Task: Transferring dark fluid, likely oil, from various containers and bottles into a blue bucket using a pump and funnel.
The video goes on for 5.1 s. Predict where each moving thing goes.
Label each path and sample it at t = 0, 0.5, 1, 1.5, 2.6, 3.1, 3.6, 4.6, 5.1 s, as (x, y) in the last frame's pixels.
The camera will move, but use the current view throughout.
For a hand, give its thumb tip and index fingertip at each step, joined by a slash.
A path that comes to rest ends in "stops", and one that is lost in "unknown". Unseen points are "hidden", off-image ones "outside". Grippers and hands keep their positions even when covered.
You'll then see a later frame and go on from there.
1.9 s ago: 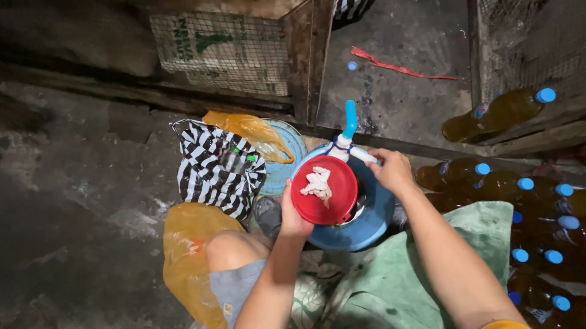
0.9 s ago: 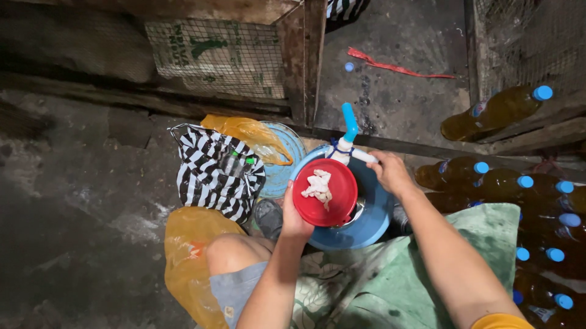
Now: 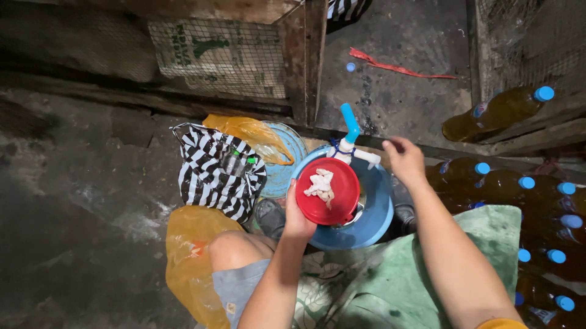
red plastic funnel: (327, 191) (341, 193) (343, 193) (350, 189) (354, 182) (352, 191) (350, 191) (354, 194) (357, 188)
crumpled white tissue: (320, 186) (334, 184) (333, 181) (335, 182) (335, 178) (341, 171) (356, 176) (355, 171) (346, 212)
left hand: (292, 181)/(313, 170) (303, 182)/(324, 170) (296, 179)/(336, 164) (301, 198)/(340, 173) (316, 197)/(342, 197) (310, 195)/(344, 172) (304, 194)/(345, 166) (311, 196)/(348, 170) (313, 199)/(352, 181)
right hand: (382, 145)/(390, 139) (365, 173)/(366, 163) (371, 170)/(371, 160) (336, 203)/(333, 180) (340, 190)/(335, 176) (350, 180)/(345, 168) (369, 197)/(359, 189) (372, 184)/(365, 164) (355, 218)/(353, 213)

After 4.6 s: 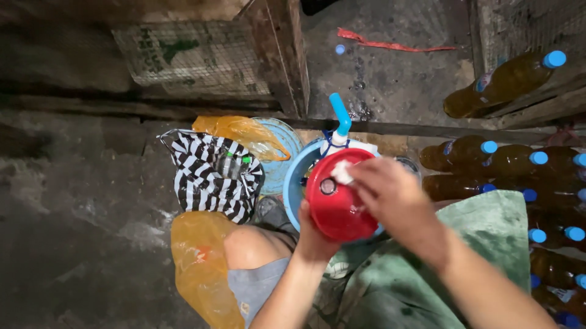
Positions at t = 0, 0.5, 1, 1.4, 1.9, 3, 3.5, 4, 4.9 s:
red plastic funnel: (343, 196) (347, 188) (342, 194) (347, 190) (343, 183) (341, 188) (338, 187) (342, 192) (335, 190)
crumpled white tissue: (342, 173) (337, 215) (329, 184) (342, 194) (335, 203) (339, 216) (336, 202) (327, 186) (322, 208)
left hand: (298, 202)/(336, 171) (303, 203)/(342, 181) (302, 200)/(333, 177) (320, 204)/(343, 175) (307, 193)/(340, 176) (305, 193)/(335, 181) (308, 193)/(333, 179) (308, 197)/(335, 177) (300, 199)/(331, 191)
right hand: (360, 185)/(351, 164) (347, 219)/(344, 215) (342, 196)/(334, 182) (330, 203)/(326, 194) (334, 209)/(328, 203) (356, 225)/(339, 218) (349, 209)/(335, 197) (330, 187)/(330, 177) (334, 208)/(323, 202)

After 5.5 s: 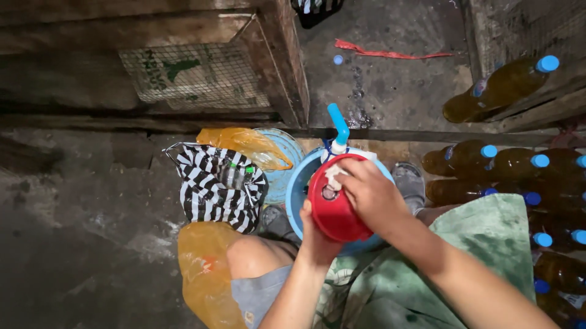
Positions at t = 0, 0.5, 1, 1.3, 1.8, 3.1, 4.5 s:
red plastic funnel: (339, 199) (344, 188) (329, 192) (326, 189) (337, 186) (341, 187) (327, 206)
crumpled white tissue: (334, 176) (329, 216) (354, 180) (369, 177) (331, 202) (342, 214) (320, 164)
left hand: (302, 201)/(334, 176) (303, 202)/(342, 189) (282, 200)/(323, 168) (278, 194)/(322, 156) (292, 202)/(328, 184) (310, 195)/(336, 183) (297, 202)/(320, 183)
right hand: (343, 190)/(337, 175) (334, 223)/(325, 217) (363, 184)/(351, 168) (387, 176)/(373, 160) (348, 210)/(335, 194) (342, 230)/(333, 224) (324, 161)/(318, 153)

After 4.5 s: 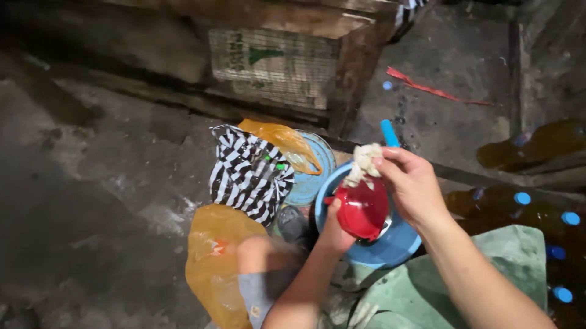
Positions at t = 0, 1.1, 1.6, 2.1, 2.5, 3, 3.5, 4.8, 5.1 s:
red plastic funnel: (362, 207) (363, 203) (375, 199) (401, 180) (421, 167) (408, 193) (379, 206) (465, 112) (456, 102)
crumpled white tissue: (364, 164) (246, 194) stops
blue plastic bucket: (370, 215) (370, 215) (370, 215) (370, 215) (370, 215) (371, 201) (364, 198) (435, 114) (425, 111)
white hand pump with blue handle: (388, 151) (388, 151) (388, 151) (388, 151) (388, 151) (388, 151) (388, 151) (476, 33) (452, 34)
small black container: hidden hidden hidden (343, 214) (351, 217) (330, 190) (330, 190) (389, 113) (384, 110)
left hand: (334, 198)/(357, 184) (328, 194)/(361, 186) (329, 188)/(370, 188) (349, 223)/(337, 204) (358, 226)/(347, 207) (318, 207)/(304, 195) (305, 202)/(303, 199) (357, 121)/(363, 106) (351, 128)/(346, 127)
right hand: (379, 160)/(373, 151) (393, 194)/(390, 185) (399, 188)/(402, 183) (430, 181)/(434, 180) (448, 172)/(449, 173) (432, 181)/(434, 181) (395, 194)/(396, 196) (492, 100)/(496, 102) (475, 88)/(477, 90)

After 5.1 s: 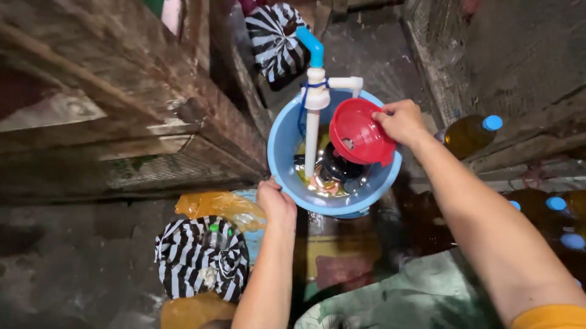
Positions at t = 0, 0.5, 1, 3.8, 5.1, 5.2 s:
red plastic funnel: (363, 133) (369, 135) (377, 168) (390, 191) (365, 199) (365, 201)
blue plastic bucket: (335, 154) (337, 143) (344, 172) stops
white hand pump with blue handle: (316, 92) (320, 86) (323, 126) stops
small black container: (300, 160) (301, 156) (300, 176) stops
left hand: (276, 186)/(271, 187) (275, 176)/(278, 172) (280, 232)/(272, 218) outside outside outside
right hand: (375, 116)/(379, 115) (380, 114)/(383, 106) (400, 146)/(405, 140) (419, 205)/(411, 195) (393, 210)/(397, 209) (393, 211)/(397, 209)

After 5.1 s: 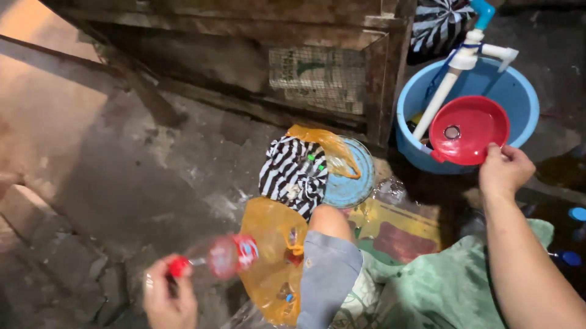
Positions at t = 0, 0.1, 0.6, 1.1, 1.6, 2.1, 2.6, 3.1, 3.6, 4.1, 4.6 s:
clear bottle with red label and cap: (229, 255) (221, 227) (304, 137) (388, 161) (395, 182) (401, 184) stops
left hand: (189, 266)/(176, 259) (167, 245)/(154, 237) (210, 122)/(210, 112) (364, 153)/(360, 141) (392, 186)/(395, 175) (401, 189)/(400, 178) (407, 186)/(397, 179) (408, 194)/(407, 178) (407, 188)/(397, 178) (411, 195)/(407, 177) (409, 190)/(399, 178)
right hand: (493, 145)/(497, 147) (494, 145)/(497, 147) (498, 138)/(503, 143) (499, 138)/(503, 143) (497, 131)/(500, 135) (496, 130)/(498, 135) stops

